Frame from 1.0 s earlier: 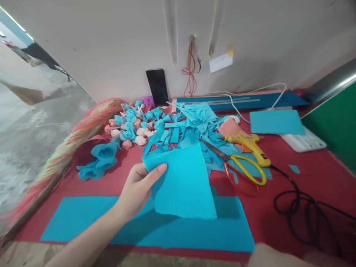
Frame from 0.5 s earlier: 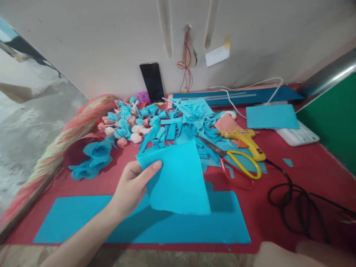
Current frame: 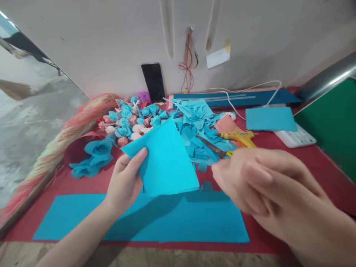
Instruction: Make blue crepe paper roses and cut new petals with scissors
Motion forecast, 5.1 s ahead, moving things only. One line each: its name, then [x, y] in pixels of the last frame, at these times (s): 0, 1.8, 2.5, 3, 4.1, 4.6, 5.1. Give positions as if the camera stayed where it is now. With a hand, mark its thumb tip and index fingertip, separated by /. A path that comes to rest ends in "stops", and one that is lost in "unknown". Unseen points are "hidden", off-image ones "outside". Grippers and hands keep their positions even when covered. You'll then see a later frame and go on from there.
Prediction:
folded blue crepe paper: [164, 159] [204, 127] [224, 116] [350, 48] [341, 51] [202, 142] [186, 149]
left hand: [149, 151]/[147, 157] [206, 175]/[230, 183] [209, 174]/[221, 187] [184, 146]/[184, 147] [177, 106]/[178, 98] [179, 132]/[184, 144] [166, 143]/[170, 130]
right hand: [240, 164]/[259, 217] [217, 134]/[223, 131] [232, 119]/[231, 120] [316, 89]/[342, 68] [324, 76]/[348, 71] [216, 137]/[226, 150] [200, 136]/[210, 149]

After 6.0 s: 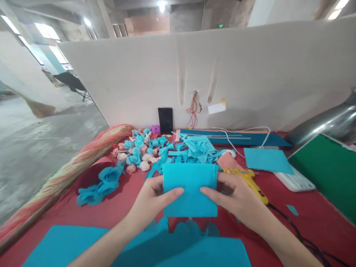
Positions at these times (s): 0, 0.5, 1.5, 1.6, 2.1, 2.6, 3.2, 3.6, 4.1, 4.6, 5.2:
folded blue crepe paper: [190, 190] [189, 192] [182, 173] [181, 175] [173, 170] [173, 170] [156, 145] [163, 151] [165, 156] [165, 157] [167, 161]
scissors with red and yellow handles: [229, 208] [229, 208] hidden hidden [226, 192] [235, 192] [198, 188] [199, 189] [200, 189] [198, 192] [198, 193]
left hand: [184, 189]/[187, 179] [185, 194]/[187, 193] [167, 170]/[173, 183] [174, 178]/[175, 183] [172, 174]/[171, 177] [171, 175]/[171, 172] [155, 148]/[153, 147] [165, 154]/[167, 148] [171, 162]/[172, 166] [167, 162]/[170, 158] [172, 167]/[172, 172]
right hand: [200, 189]/[207, 198] [207, 179]/[223, 199] [210, 183]/[199, 192] [210, 185]/[198, 193] [249, 212]/[233, 194] [234, 207]/[232, 191] [194, 207]/[185, 190] unknown

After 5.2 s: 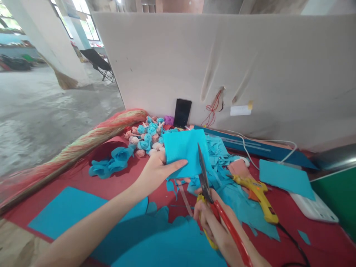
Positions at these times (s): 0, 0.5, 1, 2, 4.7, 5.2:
folded blue crepe paper: [185, 154] [188, 159] [189, 163] [190, 168] [189, 166] [190, 156]
scissors with red and yellow handles: [206, 193] [207, 193] [207, 193] [210, 188] [216, 192] [220, 190]
left hand: [191, 162]/[189, 167] [192, 166]/[187, 169] [194, 170]/[189, 175] [195, 175]/[190, 179] [194, 187]/[198, 164] [189, 176]/[193, 162]

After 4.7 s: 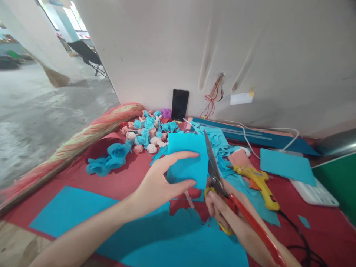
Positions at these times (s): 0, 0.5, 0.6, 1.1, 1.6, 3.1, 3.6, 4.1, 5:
folded blue crepe paper: [187, 159] [188, 149] [188, 146] [194, 142] [196, 145] [180, 137] [190, 147] [191, 152] [189, 154]
scissors with red and yellow handles: [217, 185] [221, 183] [222, 183] [222, 177] [225, 176] hidden hidden hidden [227, 173]
left hand: [193, 181]/[197, 157] [188, 170]/[191, 155] [186, 168]/[190, 159] [179, 158]/[184, 152] [182, 161]/[188, 156] [164, 144]/[169, 140] [170, 152]/[177, 150] [171, 155]/[179, 155] [166, 154]/[177, 155]

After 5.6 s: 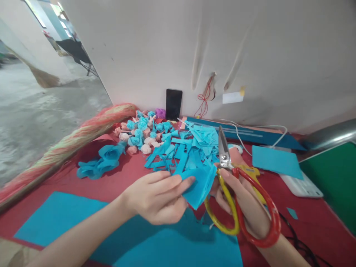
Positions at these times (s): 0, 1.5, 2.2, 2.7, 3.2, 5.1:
folded blue crepe paper: [196, 184] [172, 156] [171, 159] stops
scissors with red and yellow handles: [225, 161] [213, 175] [206, 183] [205, 182] hidden [205, 185]
left hand: [179, 197]/[175, 205] [175, 161]/[175, 170] [176, 163]/[173, 174] [176, 164]/[175, 173] [173, 161]/[157, 177] [171, 165]/[158, 182]
right hand: [217, 166]/[214, 186] [204, 185]/[200, 185] [201, 192]/[196, 193] [198, 190]/[194, 189] unknown

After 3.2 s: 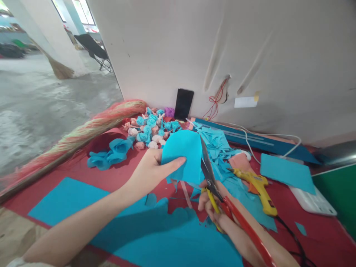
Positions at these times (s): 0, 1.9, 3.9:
folded blue crepe paper: [182, 157] [183, 158] [203, 186]
scissors with red and yellow handles: hidden [214, 187] [245, 169]
left hand: [185, 160]/[168, 174] [183, 164]/[170, 179] [202, 185]/[201, 158]

